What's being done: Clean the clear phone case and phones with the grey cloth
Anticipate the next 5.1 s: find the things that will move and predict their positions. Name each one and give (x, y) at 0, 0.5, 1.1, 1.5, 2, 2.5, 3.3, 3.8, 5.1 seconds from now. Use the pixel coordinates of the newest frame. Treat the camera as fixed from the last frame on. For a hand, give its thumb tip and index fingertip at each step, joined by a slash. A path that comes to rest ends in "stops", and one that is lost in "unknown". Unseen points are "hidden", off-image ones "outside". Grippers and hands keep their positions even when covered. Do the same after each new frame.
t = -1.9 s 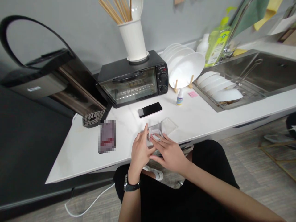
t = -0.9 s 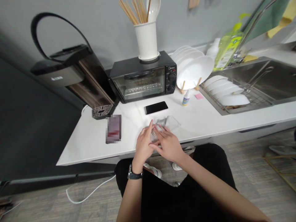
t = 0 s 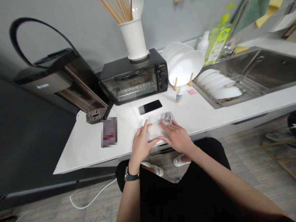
grey cloth: (166, 120) (163, 123) (184, 113) (187, 116) (185, 117) (179, 119) (161, 117) (168, 114) (168, 115)
light pink smartphone: (150, 107) (150, 107) (150, 107) (151, 107) (149, 105) (153, 120) (154, 126) stops
clear phone case: (156, 128) (154, 129) (158, 122) (154, 121) stops
left hand: (157, 139)/(147, 119) (156, 138)/(145, 119) (155, 131)/(149, 114) (145, 114)/(142, 105) (141, 110)/(142, 107) (149, 121)/(147, 119) (154, 133)/(148, 119) (158, 133)/(143, 116) (156, 132)/(144, 116)
right hand: (158, 138)/(158, 124) (156, 141)/(155, 126) (171, 123)/(171, 114) (186, 116)/(183, 109) (185, 117)/(181, 111) (185, 117)/(180, 115) (153, 126)/(152, 117) (163, 126)/(163, 115) (161, 127)/(161, 113)

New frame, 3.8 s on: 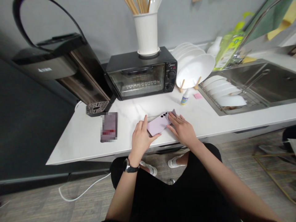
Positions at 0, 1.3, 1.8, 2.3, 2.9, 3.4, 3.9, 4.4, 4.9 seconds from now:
grey cloth: (173, 115) (173, 116) (163, 127) (152, 126) (153, 123) (171, 116) (164, 126) (153, 132) (152, 124)
left hand: (160, 134)/(147, 115) (159, 133)/(148, 115) (156, 133)/(148, 115) (151, 132)/(147, 115) (152, 131)/(148, 115) (158, 132)/(147, 115) (154, 132)/(147, 115) (150, 132)/(147, 115) (148, 131)/(146, 115)
right hand: (166, 127)/(167, 116) (164, 127)/(166, 114) (158, 141)/(157, 126) (147, 143)/(147, 127) (149, 130)/(151, 118) (163, 126)/(166, 113) (159, 137)/(158, 122) (148, 144)/(146, 128) (146, 134)/(146, 121)

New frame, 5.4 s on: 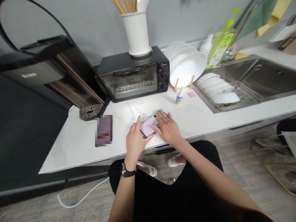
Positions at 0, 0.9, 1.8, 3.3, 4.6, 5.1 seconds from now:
grey cloth: (160, 115) (148, 134) (161, 120) (147, 129) (157, 127) (180, 118)
light pink smartphone: (151, 125) (155, 121) (152, 124) (157, 123) (153, 124) (153, 124)
left hand: (152, 133)/(140, 116) (144, 133)/(140, 116) (152, 133)/(140, 116) (146, 133)/(141, 117) (152, 134)/(143, 120) (149, 132)/(142, 127)
right hand: (152, 126)/(155, 114) (139, 149)/(141, 129) (155, 128)/(158, 114) (141, 143)/(140, 128) (159, 127)/(153, 125) (183, 109)/(175, 113)

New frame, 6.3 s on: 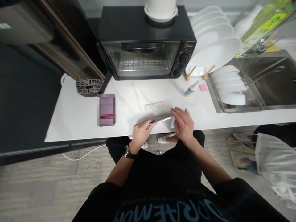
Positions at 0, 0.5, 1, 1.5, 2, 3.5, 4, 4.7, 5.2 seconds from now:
grey cloth: (173, 121) (162, 123) (153, 127) (172, 118) (177, 120) (173, 120) (172, 119) (175, 124) (158, 126)
light pink smartphone: (160, 121) (156, 124) (163, 120) (160, 122) (162, 121) (162, 121) (161, 121) (163, 123) (167, 122)
left hand: (156, 124)/(156, 122) (153, 124)/(155, 124) (149, 124)/(150, 130) (154, 125)/(156, 122) (156, 125)/(158, 122) (156, 124)/(158, 122) (155, 125)/(157, 122) (149, 127)/(159, 122) (148, 128)/(155, 127)
right hand: (177, 120)/(170, 110) (163, 127)/(154, 119) (151, 132)/(142, 123) (168, 127)/(161, 115) (177, 124)/(172, 112) (169, 124)/(167, 111) (171, 125)/(164, 114) (173, 127)/(170, 115) (156, 136)/(148, 127)

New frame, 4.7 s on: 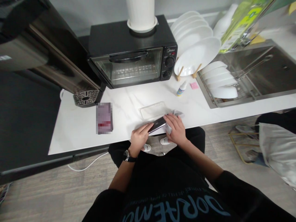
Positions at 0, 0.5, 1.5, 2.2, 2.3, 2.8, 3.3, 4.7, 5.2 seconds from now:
grey cloth: (170, 124) (154, 128) (168, 122) (167, 123) (155, 126) (162, 122) (166, 121) (157, 120) (163, 116)
light pink smartphone: (158, 125) (162, 123) (159, 123) (157, 125) (161, 122) (156, 125) (157, 124) (153, 123) (153, 121)
left hand: (146, 130)/(154, 124) (145, 130)/(152, 129) (149, 129)/(154, 124) (148, 129)/(154, 125) (148, 130)/(151, 129) (149, 129)/(153, 124) (150, 128)/(154, 123) (150, 125)/(148, 129) (151, 124)/(147, 127)
right hand: (168, 128)/(164, 116) (153, 138)/(144, 130) (167, 127)/(165, 113) (163, 128)/(157, 118) (152, 135)/(145, 125) (163, 125)/(157, 118) (167, 122)/(160, 117) (156, 124)/(152, 122) (161, 119)/(159, 114)

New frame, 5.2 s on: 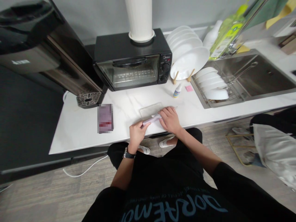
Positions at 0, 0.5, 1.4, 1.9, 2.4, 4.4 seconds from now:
grey cloth: (160, 115) (156, 118) (155, 119) (162, 115) (149, 119) (151, 119)
left hand: (150, 123)/(146, 127) (149, 123)/(146, 127) (148, 123)/(147, 126) (150, 123)/(147, 127) (146, 124)/(145, 129) (144, 126)/(146, 128)
right hand: (159, 118)/(157, 114) (155, 119)/(151, 115) (154, 121)/(152, 118) (159, 113)/(160, 116) (146, 122)/(148, 120) (140, 134)/(135, 124)

